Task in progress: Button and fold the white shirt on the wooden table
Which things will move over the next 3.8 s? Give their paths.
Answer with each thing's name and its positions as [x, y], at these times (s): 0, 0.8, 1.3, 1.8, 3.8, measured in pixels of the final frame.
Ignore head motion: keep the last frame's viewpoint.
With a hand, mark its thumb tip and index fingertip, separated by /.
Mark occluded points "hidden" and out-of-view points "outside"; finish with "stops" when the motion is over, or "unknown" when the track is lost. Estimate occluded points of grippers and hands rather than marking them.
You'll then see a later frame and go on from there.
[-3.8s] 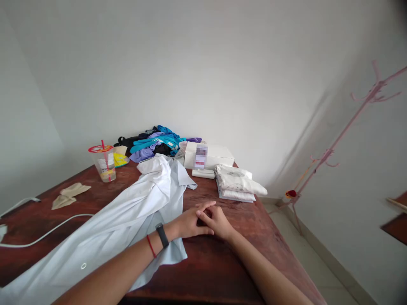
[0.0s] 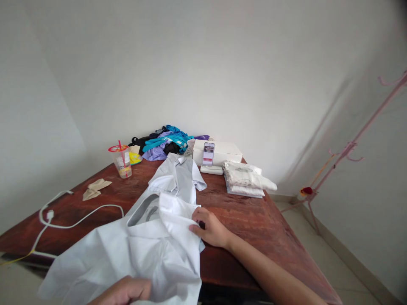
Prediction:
white long-sleeved shirt: [143, 258] [178, 247] [181, 248] [176, 255] [206, 278]
right hand: [190, 227]/[194, 227] [239, 185]/[238, 190] [233, 191]/[234, 195] [260, 209]/[255, 207] [300, 189]/[304, 194]

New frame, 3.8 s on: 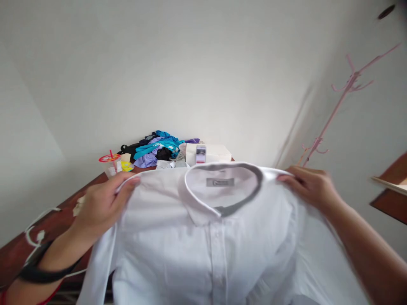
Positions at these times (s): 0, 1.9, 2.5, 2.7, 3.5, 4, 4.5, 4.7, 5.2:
white long-sleeved shirt: [213, 258] [209, 256] [210, 256] [210, 256] [210, 253] [209, 250] stops
left hand: [144, 183]/[145, 185] [213, 211]/[211, 202] [212, 211]/[210, 210] [212, 211]/[210, 210] [212, 212]/[208, 213] [207, 215]/[207, 215] [206, 211]/[207, 209] [206, 212]/[206, 211] [208, 212]/[205, 213]
right hand: [279, 181]/[283, 184] [262, 205]/[266, 208] [292, 215]/[305, 220] [292, 199]/[311, 206] [213, 205]/[217, 209] [214, 197]/[220, 206] stops

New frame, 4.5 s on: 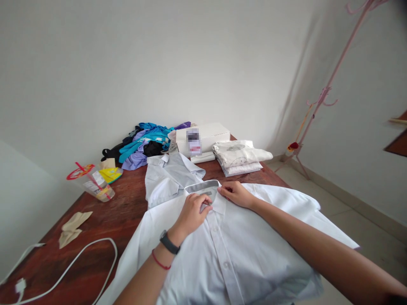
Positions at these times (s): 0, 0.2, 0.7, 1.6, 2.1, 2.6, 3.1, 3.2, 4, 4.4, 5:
right hand: [218, 188]/[227, 197] [218, 189]/[227, 198] [217, 190]/[228, 199] [217, 196]/[223, 201] [216, 199]/[220, 202] [217, 190]/[221, 195] [216, 197]/[218, 201] stops

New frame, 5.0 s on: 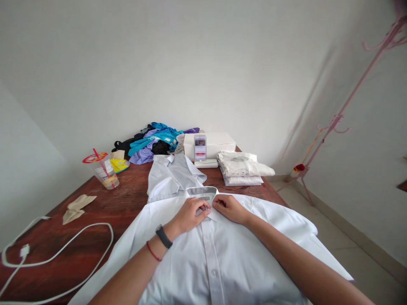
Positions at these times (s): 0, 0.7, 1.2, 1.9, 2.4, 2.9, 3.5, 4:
left hand: [211, 211]/[211, 212] [210, 212]/[210, 214] [211, 213]/[212, 211] [211, 214]/[212, 209] [211, 214]/[213, 209] [210, 213]/[212, 210] [202, 227]/[205, 219] unknown
right hand: [214, 204]/[214, 209] [217, 196]/[218, 201] [215, 198]/[216, 204] [214, 203]/[214, 207] [215, 207]/[215, 210] [215, 204]/[217, 207] [212, 211]/[215, 213] [212, 209]/[216, 213]

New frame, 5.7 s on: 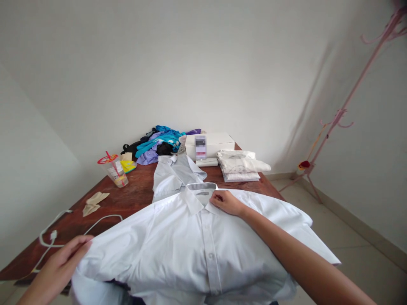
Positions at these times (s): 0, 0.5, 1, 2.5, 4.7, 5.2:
left hand: [88, 237]/[93, 241] [123, 209]/[124, 206] [178, 207]/[182, 200] [141, 219]/[146, 216] unknown

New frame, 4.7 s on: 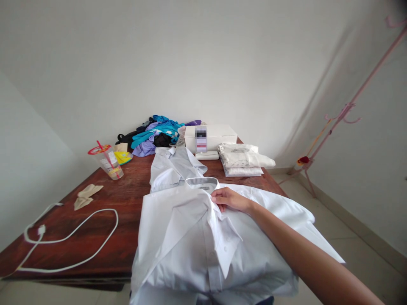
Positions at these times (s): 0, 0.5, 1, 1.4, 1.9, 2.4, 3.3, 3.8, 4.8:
white long-sleeved shirt: [209, 246] [208, 246] [222, 229] [209, 242] [207, 244] [208, 242] stops
right hand: [212, 200]/[212, 205] [212, 200]/[212, 205] [212, 200]/[213, 206] [214, 209]/[215, 210] [214, 205]/[218, 207] [218, 192]/[224, 195] [220, 190]/[227, 193] [223, 193]/[229, 197] [218, 197]/[223, 200]

